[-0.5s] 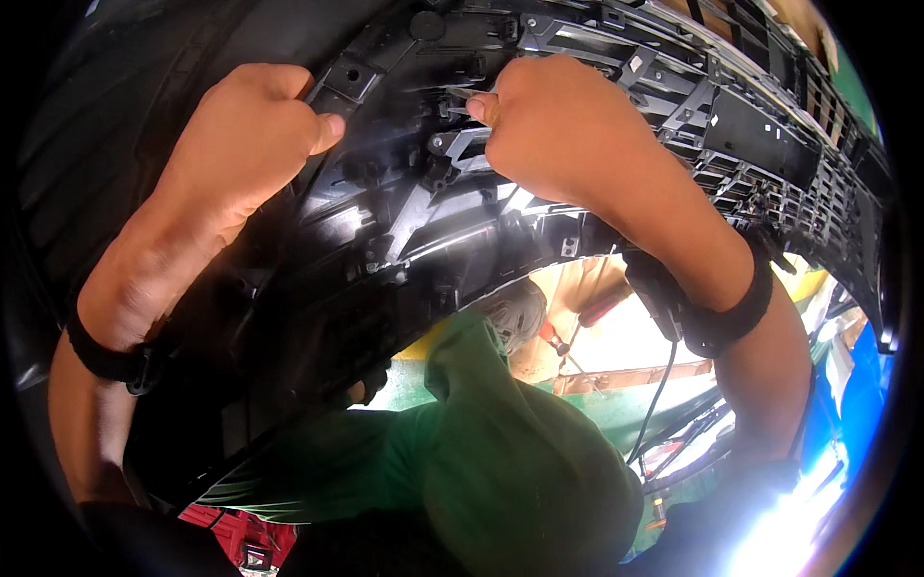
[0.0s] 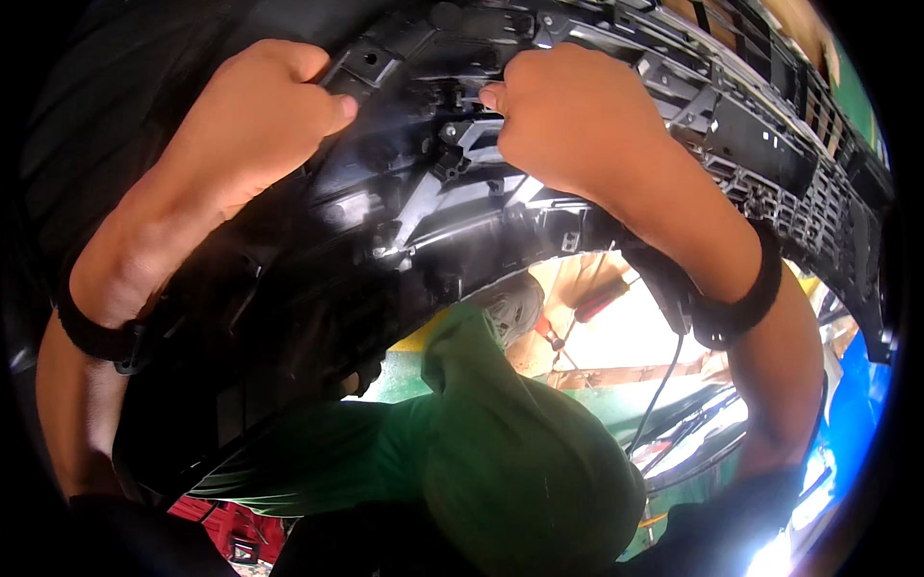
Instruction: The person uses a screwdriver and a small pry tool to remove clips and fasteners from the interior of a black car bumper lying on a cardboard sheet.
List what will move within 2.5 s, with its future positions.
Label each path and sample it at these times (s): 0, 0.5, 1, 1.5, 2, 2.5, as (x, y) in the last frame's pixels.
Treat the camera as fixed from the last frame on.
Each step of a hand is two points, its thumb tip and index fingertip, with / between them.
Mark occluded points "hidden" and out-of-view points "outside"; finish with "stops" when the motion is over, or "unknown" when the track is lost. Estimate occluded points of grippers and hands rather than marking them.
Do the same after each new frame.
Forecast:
small forked metal pry tool: (485, 98) (555, 132) (559, 128) (564, 128) (551, 87) (541, 90)
long black plastic bumper trim panel: (267, 267) (265, 260) (243, 267) (247, 208) (253, 195) (280, 220)
left hand: (341, 107)/(307, 128) (343, 114)/(326, 126) (324, 111)/(286, 117) (416, 44)/(357, 28) (409, 50)/(365, 45) (453, 48)/(384, 49)
right hand: (503, 106)/(521, 110) (534, 141)/(553, 155) (549, 138)/(558, 144) (556, 135)/(561, 146) (542, 83)/(554, 116) (542, 80)/(549, 117)

